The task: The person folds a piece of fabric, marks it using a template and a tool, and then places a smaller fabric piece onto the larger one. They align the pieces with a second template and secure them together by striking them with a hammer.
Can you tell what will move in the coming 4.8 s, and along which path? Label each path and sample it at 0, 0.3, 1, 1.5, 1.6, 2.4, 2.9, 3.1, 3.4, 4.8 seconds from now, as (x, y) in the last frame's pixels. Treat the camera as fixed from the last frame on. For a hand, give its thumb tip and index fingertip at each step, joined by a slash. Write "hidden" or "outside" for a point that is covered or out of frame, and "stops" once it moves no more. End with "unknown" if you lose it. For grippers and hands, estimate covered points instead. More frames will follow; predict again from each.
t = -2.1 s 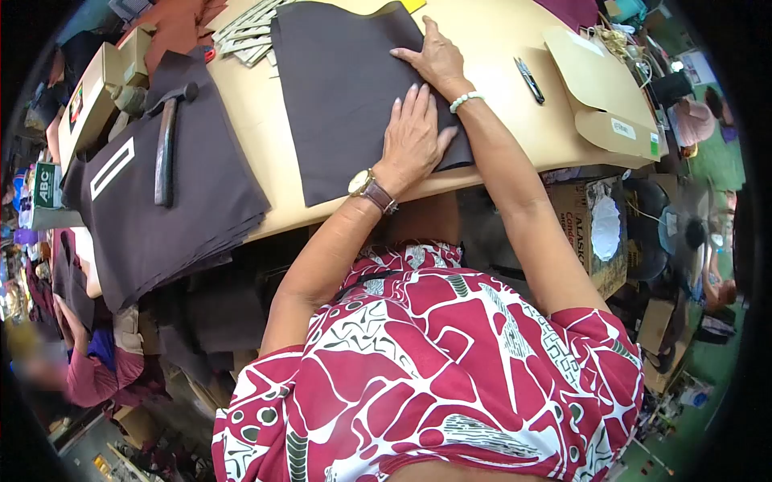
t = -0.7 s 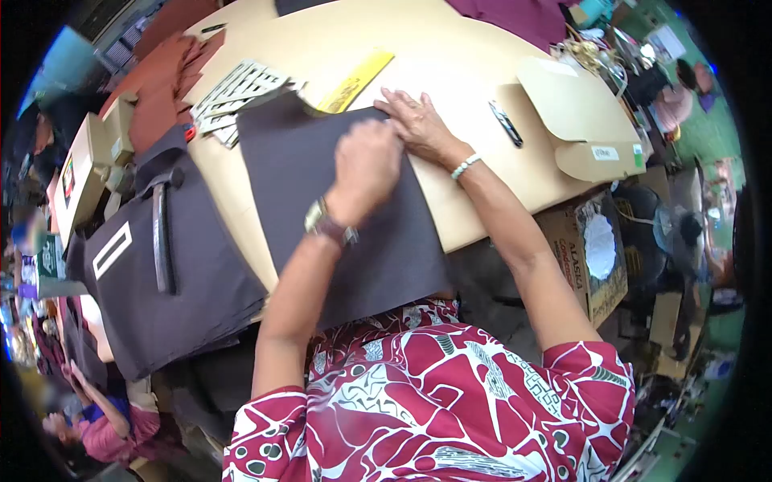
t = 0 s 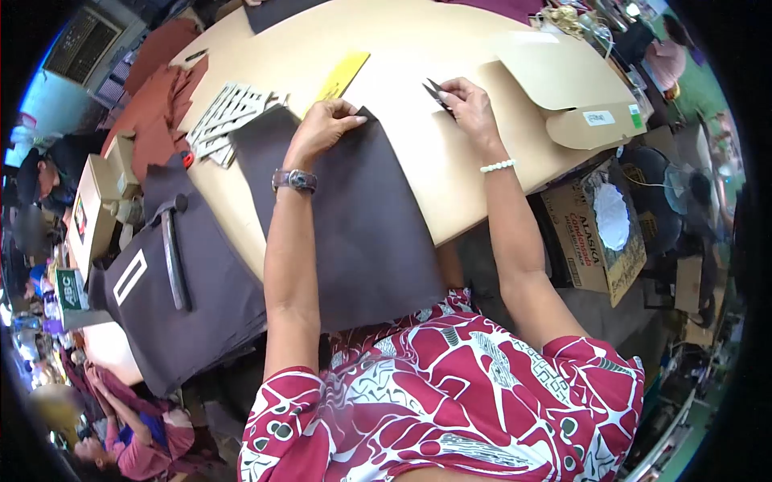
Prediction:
dark brown fabric panel with U-shaped cutout: (359, 223) (355, 245) (357, 236) (357, 239) (357, 240) (343, 245) (331, 267) (320, 263) (339, 257) (391, 215)
black thread snips: (440, 98) (396, 145) (383, 147) (382, 146) (382, 147) (468, 96) (474, 107) stops
left hand: (364, 122)/(356, 121) (361, 141)/(364, 141) (362, 148)/(367, 147) (363, 148)/(367, 146) (363, 148)/(367, 146) (308, 154)/(293, 135) (274, 246)/(265, 244) (284, 245)/(259, 227) (315, 240)/(276, 217) (356, 238)/(320, 211)
right hand: (443, 94)/(442, 89) (390, 133)/(381, 130) (384, 144)/(379, 123) (382, 143)/(379, 122) (382, 143)/(379, 121) (461, 94)/(476, 84) (312, 227)/(307, 206) (310, 223)/(314, 214) (304, 233)/(313, 234) (472, 128)/(473, 105)

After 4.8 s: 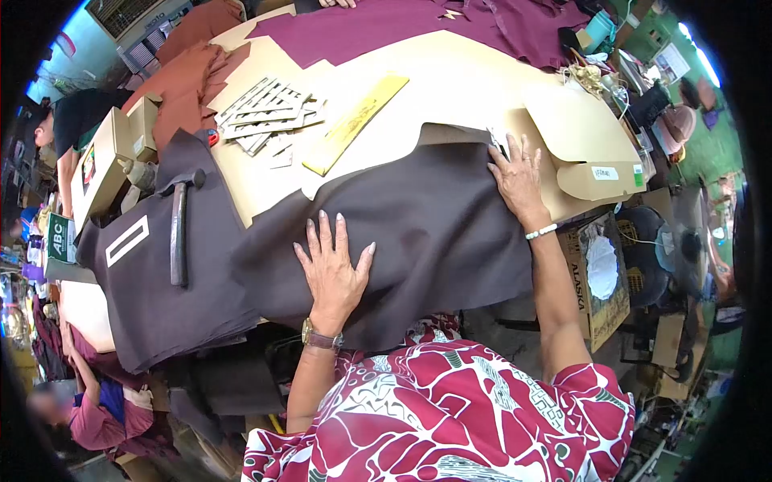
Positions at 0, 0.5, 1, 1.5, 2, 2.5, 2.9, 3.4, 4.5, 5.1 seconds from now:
dark brown fabric panel with U-shaped cutout: (404, 235) (392, 226) (381, 233) (385, 229) (398, 227) (377, 233) (385, 230) (389, 230) (388, 235) (389, 239)
yellow strip template: (356, 123) (356, 123) (356, 123) (356, 123) (356, 123) (356, 123) (356, 123) (356, 123) (400, 161) (398, 201)
left hand: (369, 250)/(339, 217) (373, 272)/(344, 235) (377, 266)/(348, 232) (376, 266)/(347, 232) (377, 267)/(350, 232) (379, 266)/(350, 231) (377, 268)/(345, 230) (384, 254)/(354, 219) (327, 222)/(295, 199) (300, 227)/(268, 206)
right hand: (492, 167)/(496, 146) (472, 239)/(482, 199) (588, 294)/(620, 230) (721, 336)/(727, 323) (719, 318)/(706, 327) unknown

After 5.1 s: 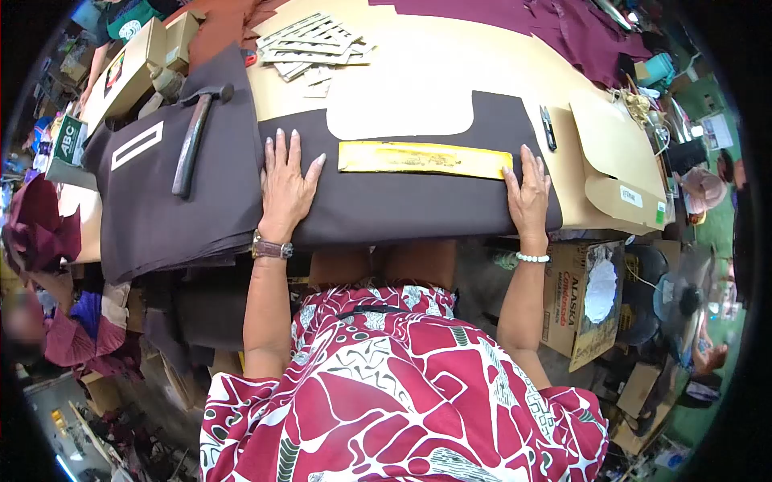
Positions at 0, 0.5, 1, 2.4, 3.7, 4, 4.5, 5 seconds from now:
yellow strip template: (425, 159) (408, 155) (404, 153) (412, 152) (412, 151) (409, 151) (406, 151) (384, 150)
left hand: (319, 160)/(291, 132) (343, 188)/(327, 157) (343, 187)/(313, 155) (346, 193)/(335, 168) (346, 193)/(335, 168) (346, 193)/(334, 169) (346, 185)/(338, 163) (351, 176)/(344, 160)
right hand: (507, 168)/(526, 147) (509, 160)/(515, 144) (508, 171)/(514, 148) (498, 169)/(497, 156) (495, 171)/(495, 157) (494, 170)/(494, 157) (484, 151)/(492, 147) (336, 55)/(336, 50)

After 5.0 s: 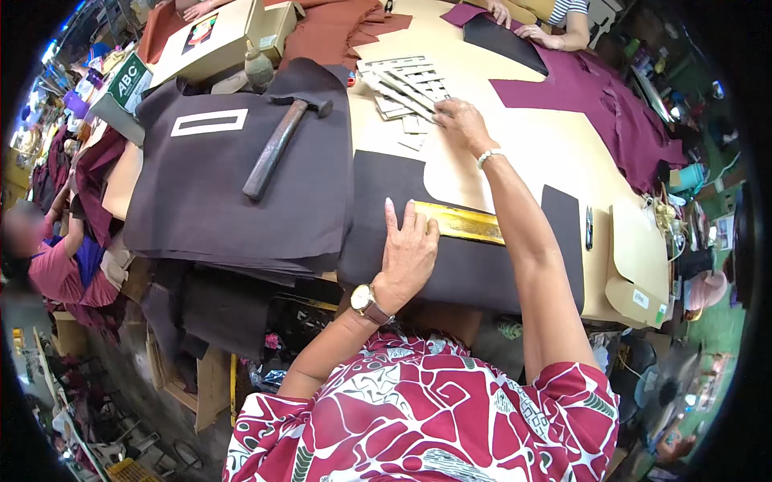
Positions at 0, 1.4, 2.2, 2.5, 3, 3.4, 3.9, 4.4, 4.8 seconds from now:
yellow strip template: (468, 224) (487, 230) (491, 230) (492, 231) (490, 229) (490, 229) (490, 229) (490, 229) (501, 164)
white rectangular slotted frame piece: (404, 94) (482, 255) stops
left hand: (431, 237)/(428, 220) (438, 240)/(432, 216) (440, 246)/(434, 218) (440, 246)/(434, 218) (441, 256)/(450, 241) (422, 267)/(447, 248) (421, 269)/(452, 257) (406, 270)/(425, 249) (409, 248)/(395, 215)
right hand: (437, 112)/(437, 106) (527, 255)/(538, 239) (526, 260)/(543, 247) (526, 260)/(541, 249) (524, 261)/(524, 256) (464, 267)/(479, 243) (501, 273)/(516, 252) (551, 270)/(564, 252) (510, 181)/(515, 165)

